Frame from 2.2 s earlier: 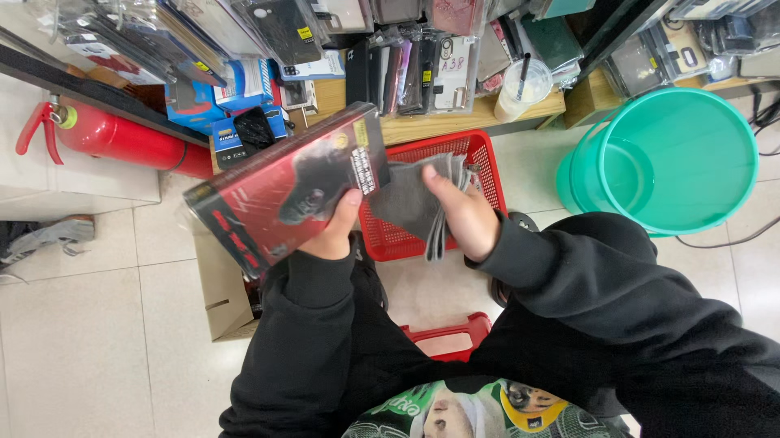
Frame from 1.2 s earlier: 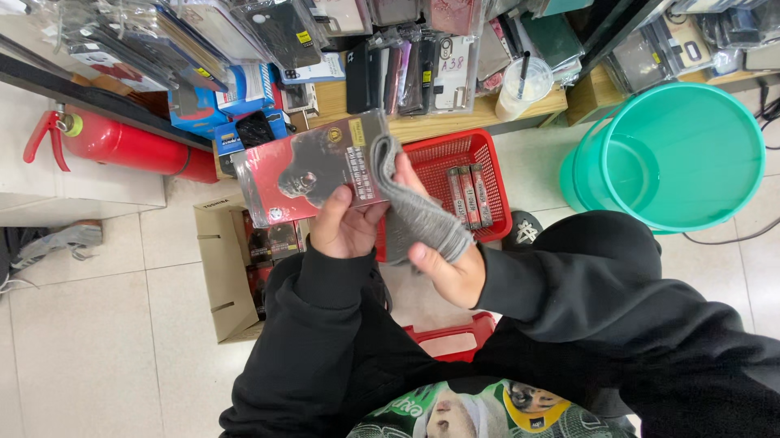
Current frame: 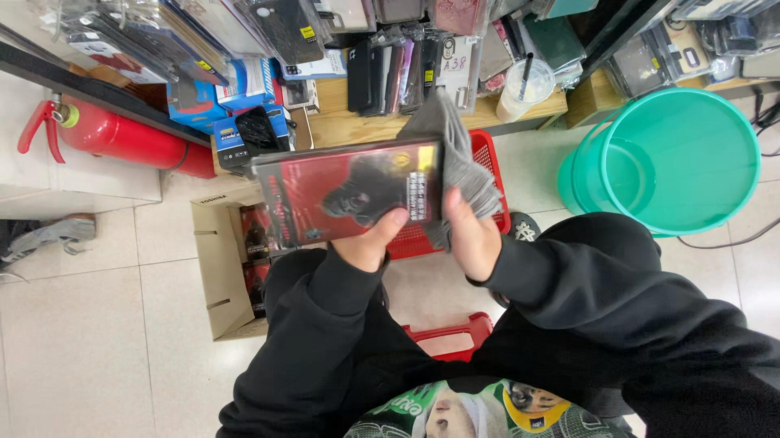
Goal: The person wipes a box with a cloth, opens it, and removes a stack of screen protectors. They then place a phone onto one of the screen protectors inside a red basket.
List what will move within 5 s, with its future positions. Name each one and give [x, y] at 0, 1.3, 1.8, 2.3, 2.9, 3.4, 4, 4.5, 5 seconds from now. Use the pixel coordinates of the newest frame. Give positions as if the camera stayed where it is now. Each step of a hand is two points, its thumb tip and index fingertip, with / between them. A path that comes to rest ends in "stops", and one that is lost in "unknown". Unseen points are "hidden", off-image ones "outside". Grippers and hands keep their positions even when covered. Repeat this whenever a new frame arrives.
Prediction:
red and black screen protector box: [347, 192] [321, 192] [293, 182] [374, 203] [361, 207] [381, 198] [341, 172] [392, 186] [420, 204]
gray cloth: [461, 164] [445, 203] [419, 214] [454, 168] [444, 200] [462, 154] [448, 181] [407, 223] [486, 140]
left hand: [406, 209]/[371, 166] [390, 192]/[336, 152] [361, 188]/[294, 152] [428, 218]/[418, 206] [414, 206]/[399, 187] [428, 226]/[418, 209] [329, 175]/[346, 148] [349, 168]/[397, 150] [421, 234]/[406, 161]
right hand: [434, 179]/[428, 147] [421, 173]/[411, 155] [443, 183]/[427, 190] [475, 136]/[432, 127] [431, 158]/[411, 168] [493, 112]/[448, 109] [443, 164]/[430, 147] [386, 268]/[366, 216] [515, 124]/[511, 101]

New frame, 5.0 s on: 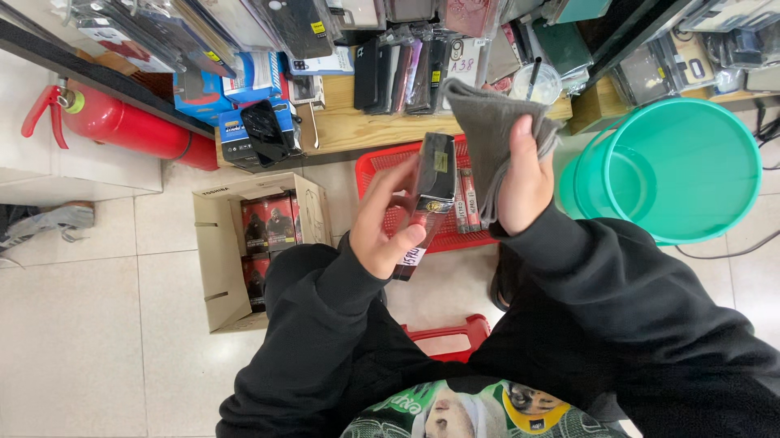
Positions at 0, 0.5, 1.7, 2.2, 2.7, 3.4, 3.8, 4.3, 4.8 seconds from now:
red and black screen protector box: [427, 201] [429, 218] [403, 218] [413, 196] [418, 199] [393, 201] [418, 177] [418, 117] [420, 144]
gray cloth: [494, 140] [469, 179] [472, 201] [656, 154] [676, 220] hidden hidden [631, 215] [631, 215]
left hand: [427, 231]/[415, 158] [424, 249]/[415, 168] [411, 229]/[399, 161] [417, 222]/[395, 157] [427, 222]/[404, 157] [361, 166]/[385, 140] [421, 170]/[414, 112] [444, 146]/[377, 69] [415, 178]/[413, 98]
right hand: [524, 125]/[521, 103] [494, 211]/[433, 162] [522, 244]/[440, 202] [701, 138]/[692, 126] [712, 225]/[695, 218] [635, 214]/[626, 209] [452, 135]/[452, 75] [430, 144]/[454, 110] [432, 149]/[433, 118]

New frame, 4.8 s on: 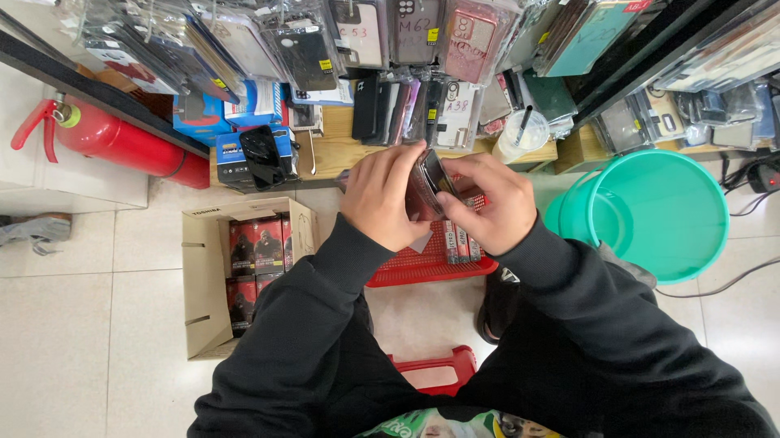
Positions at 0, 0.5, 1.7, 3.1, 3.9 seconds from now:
red and black screen protector box: [428, 185] [435, 193] [432, 179] [425, 176] [415, 194]
stack of white-sleeved screen protectors: hidden hidden hidden [422, 176] [412, 199]
left hand: [418, 215]/[424, 143] [429, 230]/[434, 147] [429, 213]/[425, 151] [420, 200]/[406, 131] [445, 206]/[370, 167]
right hand: [439, 192]/[443, 163] [450, 192]/[449, 174] [476, 173]/[464, 156] [443, 218]/[444, 199] [451, 246]/[453, 237]

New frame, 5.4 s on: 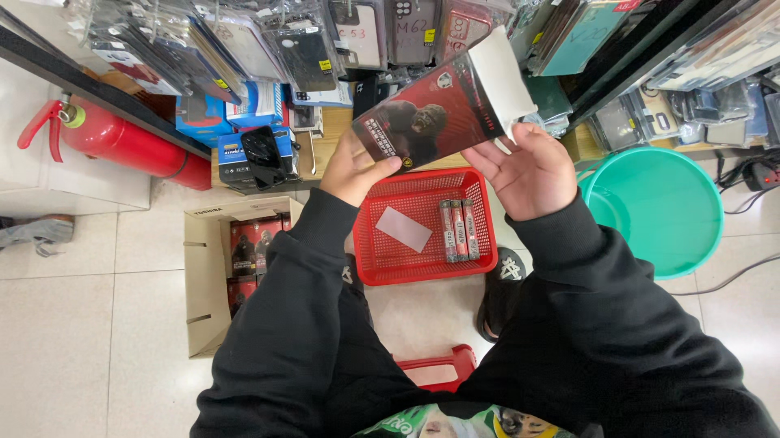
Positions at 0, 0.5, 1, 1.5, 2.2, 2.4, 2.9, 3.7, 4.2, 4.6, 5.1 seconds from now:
red and black screen protector box: [439, 109] [434, 123] [437, 151] [386, 133] [358, 128] [372, 133] [321, 124] [418, 208] [422, 217] stops
stack of white-sleeved screen protectors: hidden hidden hidden [454, 154] [459, 143] [469, 152] [505, 106] [507, 120] [497, 126] [477, 140] [459, 228]
left hand: [403, 160]/[363, 117] [404, 155]/[370, 135] [417, 169]/[380, 146] [327, 128]/[306, 122] [296, 118]/[283, 117] [312, 124]/[300, 125] [259, 129]/[265, 131] [409, 239]/[396, 231] [409, 256]/[402, 258] [419, 219]/[415, 218] [476, 235]/[489, 227]
right hand: [517, 129]/[513, 139] [501, 130]/[508, 96] [504, 130]/[456, 141] [473, 132]/[462, 140] [472, 129]/[473, 121] [457, 134]/[466, 129] [538, 105]/[539, 92] [540, 107]/[547, 103] [527, 110]/[537, 107] [499, 128]/[500, 119] [466, 215]/[456, 188]

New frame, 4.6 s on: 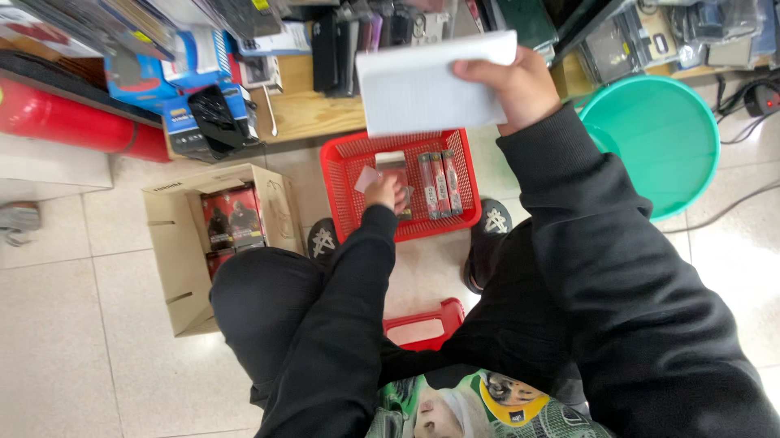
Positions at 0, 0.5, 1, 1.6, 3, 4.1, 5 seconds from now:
stack of white-sleeved screen protectors: [435, 85] [416, 192] [325, 137] [324, 130] [330, 113] [333, 106] [335, 98]
left hand: [393, 177]/[390, 176] [431, 201]/[450, 189] [333, 170]/[320, 113] [328, 156]/[316, 109] [288, 126]/[282, 103] [274, 127]/[270, 101] [268, 122]/[272, 87]
right hand: [457, 68]/[461, 56] [423, 177]/[411, 146] [345, 214]/[353, 203] [354, 186]/[356, 203] [366, 167]/[358, 178] [372, 155]/[361, 165] [382, 142]/[370, 157]

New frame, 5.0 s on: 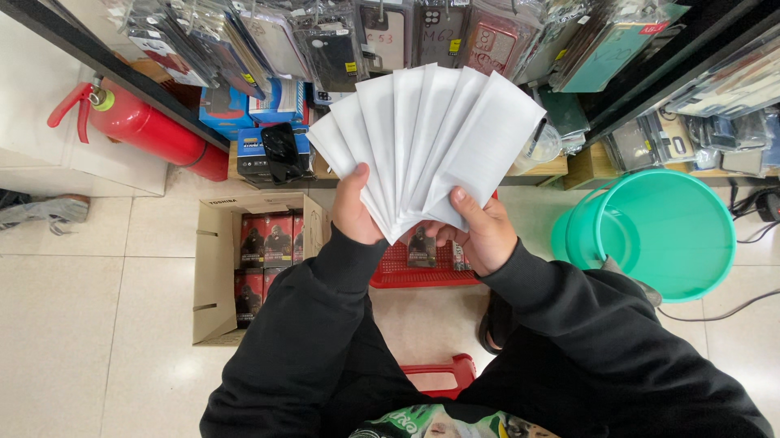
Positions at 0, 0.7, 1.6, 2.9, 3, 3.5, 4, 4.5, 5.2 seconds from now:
stack of white-sleeved screen protectors: [423, 148] [429, 136] [418, 160] [372, 186] [375, 182] [425, 173] [464, 192] [469, 235] [472, 227]
left hand: [372, 159]/[371, 133] [374, 152]/[376, 132] [402, 169]/[390, 128] [377, 226]/[399, 139] [399, 206]/[394, 139] [431, 182]/[401, 157] [442, 198]/[424, 165] [451, 230]/[445, 204] [457, 241]/[452, 213]
right hand: [455, 189]/[439, 201] [465, 183]/[449, 194] [446, 203]/[452, 187] [410, 251]/[413, 222] [405, 257]/[408, 215] [435, 210]/[444, 183] [474, 186]/[474, 181] [474, 228]/[486, 222] [461, 244]/[487, 224]

